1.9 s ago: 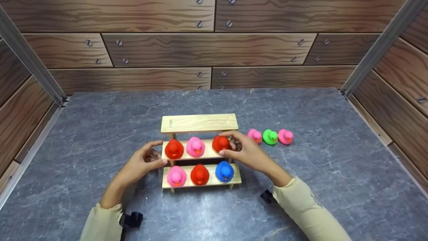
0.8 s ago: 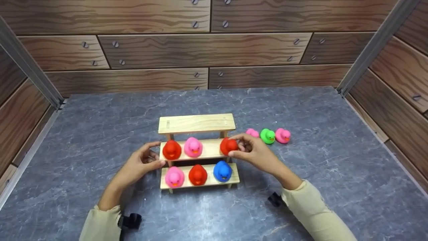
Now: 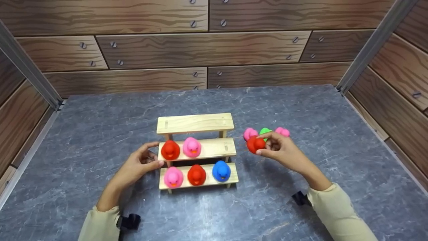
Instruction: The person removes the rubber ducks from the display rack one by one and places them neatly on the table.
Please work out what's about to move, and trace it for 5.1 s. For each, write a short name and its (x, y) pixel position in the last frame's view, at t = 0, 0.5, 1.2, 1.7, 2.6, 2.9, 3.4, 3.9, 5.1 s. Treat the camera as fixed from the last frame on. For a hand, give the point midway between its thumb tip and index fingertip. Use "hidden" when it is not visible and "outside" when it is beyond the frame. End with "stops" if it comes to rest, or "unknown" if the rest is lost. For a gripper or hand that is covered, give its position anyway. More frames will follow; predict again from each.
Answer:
right hand: (261, 149) (262, 150) (262, 152) (263, 153) (266, 147) (264, 146) (263, 145) (258, 147) (238, 151)

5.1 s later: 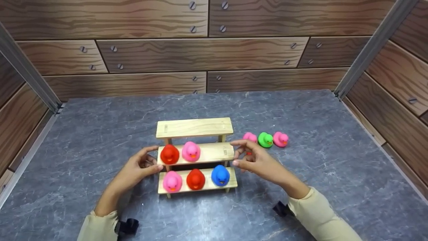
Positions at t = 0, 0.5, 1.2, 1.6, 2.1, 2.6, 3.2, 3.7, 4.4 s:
pink rubber duck: (191, 151) (191, 151) (191, 151) (191, 151) (191, 151) (192, 151) (192, 152) (211, 148) (240, 147)
right hand: (237, 155) (226, 154) (212, 153) (209, 153) (204, 153) (200, 155) (201, 156) (221, 153) (249, 151)

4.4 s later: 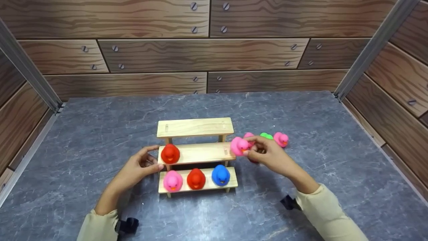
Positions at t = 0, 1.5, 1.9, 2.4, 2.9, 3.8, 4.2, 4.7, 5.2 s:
pink rubber duck: (240, 147) (268, 145) (271, 147) (273, 151) (273, 154) stops
right hand: (249, 151) (277, 150) (280, 152) (281, 154) (281, 157) (280, 158) (285, 155) (287, 152) (285, 147)

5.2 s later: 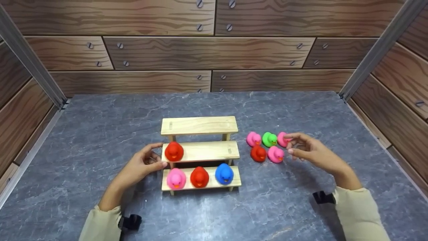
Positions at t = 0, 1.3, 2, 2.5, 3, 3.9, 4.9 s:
right hand: (289, 147) (263, 150) (241, 148) (226, 147) (210, 146) (183, 156) (180, 155)

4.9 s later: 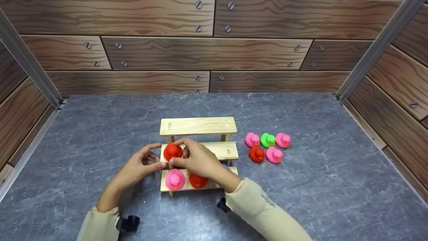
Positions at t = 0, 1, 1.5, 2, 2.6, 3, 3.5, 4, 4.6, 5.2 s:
red rubber duck: (173, 152) (192, 148) (216, 144) (234, 148) (252, 152) (266, 147) (284, 143) (293, 144) (292, 148) (289, 153)
right hand: (179, 155) (199, 151) (224, 149) (241, 153) (260, 157) (273, 152) (290, 148) (299, 149) (298, 153) (296, 156)

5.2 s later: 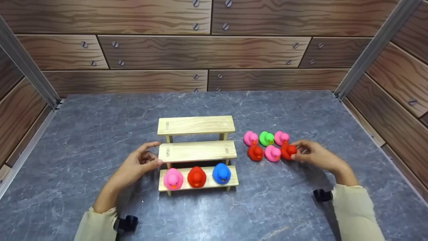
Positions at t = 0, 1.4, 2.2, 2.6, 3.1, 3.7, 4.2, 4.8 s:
right hand: (295, 155) (295, 156) (289, 146) (281, 148) (273, 152) (252, 157) (239, 171) (232, 179)

